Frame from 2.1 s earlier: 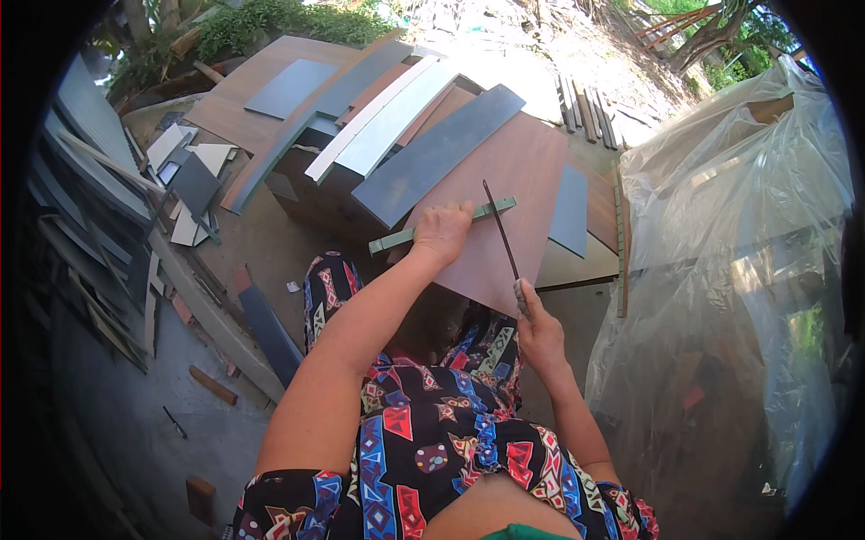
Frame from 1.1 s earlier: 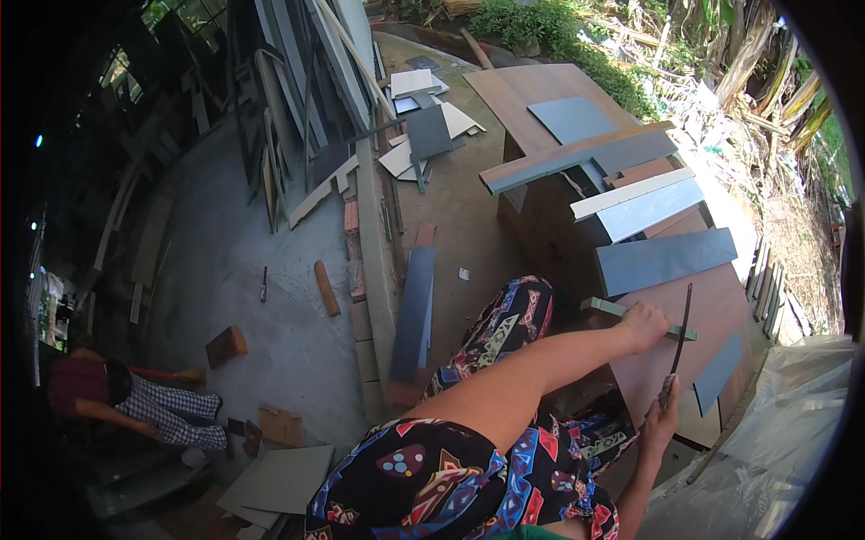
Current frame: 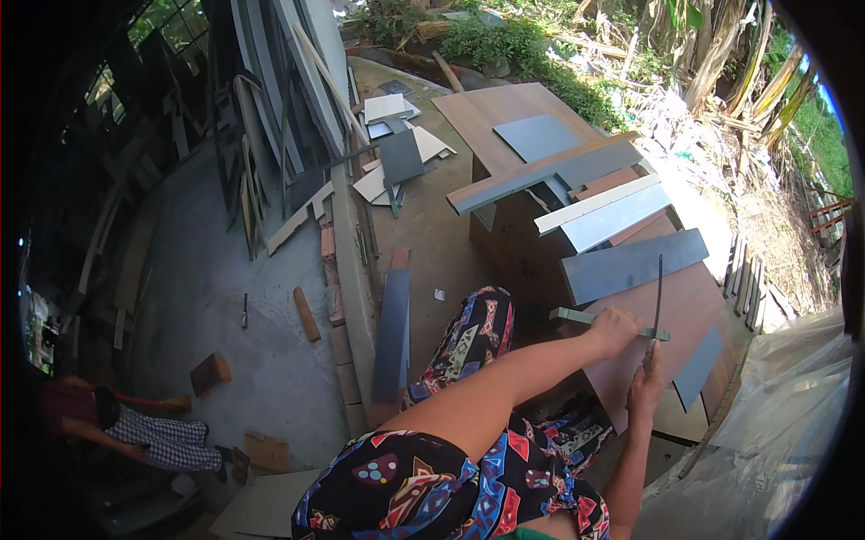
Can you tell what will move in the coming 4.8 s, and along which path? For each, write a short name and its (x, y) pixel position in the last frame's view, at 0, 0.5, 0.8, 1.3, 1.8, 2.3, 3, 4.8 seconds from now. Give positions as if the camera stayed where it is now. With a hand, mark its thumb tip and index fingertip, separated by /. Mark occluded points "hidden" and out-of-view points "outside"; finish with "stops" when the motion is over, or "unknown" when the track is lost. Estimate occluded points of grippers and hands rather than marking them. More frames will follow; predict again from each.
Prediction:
thin hand saw with wrapped handle: (658, 315) (653, 343) (658, 311) (650, 352) (653, 339) (657, 323) (651, 355) (655, 317)
right hand: (643, 368)/(657, 340) (636, 403)/(652, 373) (644, 368)/(658, 339) (631, 410)/(647, 382) (634, 401)/(648, 372) (642, 378)/(656, 352) (631, 412)/(647, 385) (638, 374)/(655, 345)

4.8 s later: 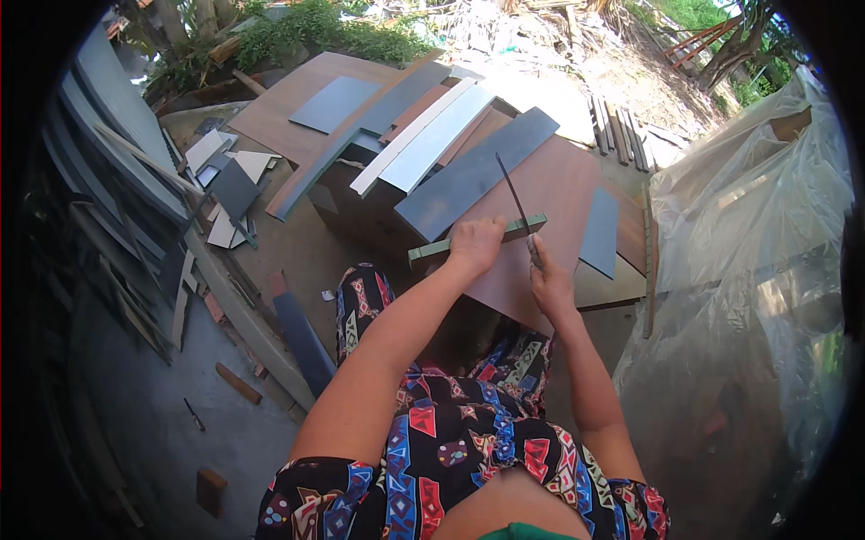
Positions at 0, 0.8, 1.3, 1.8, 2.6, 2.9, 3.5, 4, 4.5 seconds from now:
thin hand saw with wrapped handle: (520, 211) (527, 209) (543, 265) (513, 205) (515, 204) (534, 278) (514, 208) stops
left hand: (491, 236)/(492, 231) (495, 238)/(497, 229) (496, 236)/(498, 228) (489, 236)/(488, 231) (491, 241)/(489, 230) (491, 242)/(488, 231) (510, 258)/(523, 223) unknown
right hand: (534, 271)/(535, 237) (540, 270)/(539, 239) (555, 326)/(556, 297) (530, 266)/(533, 233) (530, 268)/(532, 233) (541, 341)/(548, 310) (524, 270)/(529, 235) (523, 271)/(529, 236) (517, 266)/(522, 230)

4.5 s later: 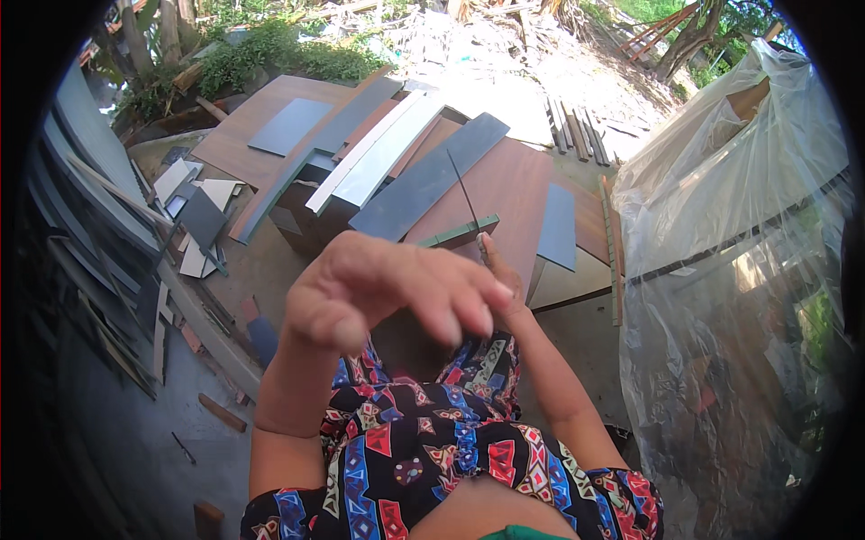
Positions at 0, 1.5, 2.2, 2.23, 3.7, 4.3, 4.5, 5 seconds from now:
thin hand saw with wrapped handle: (472, 209) (480, 216) (478, 203) (479, 204) (478, 201) (495, 249) (480, 204) (500, 266)
left hand: (383, 341)/(433, 333) (465, 247)/(457, 238) stops
right hand: (484, 269)/(485, 234) (501, 275)/(499, 242) (498, 263)/(496, 231) (499, 265)/(496, 233) (497, 260)/(496, 228) (512, 309)/(511, 276) (498, 263)/(497, 231) (516, 326)/(516, 295)

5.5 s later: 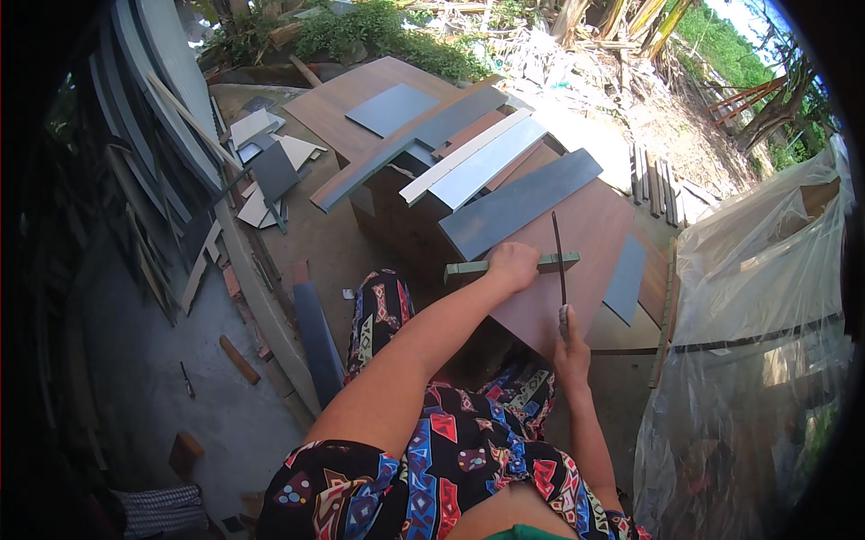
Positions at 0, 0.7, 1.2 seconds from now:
thin hand saw with wrapped handle: (561, 273) (560, 255) (560, 256)
right hand: (562, 337)/(571, 307) (562, 316)/(571, 285) (559, 319)/(568, 285)

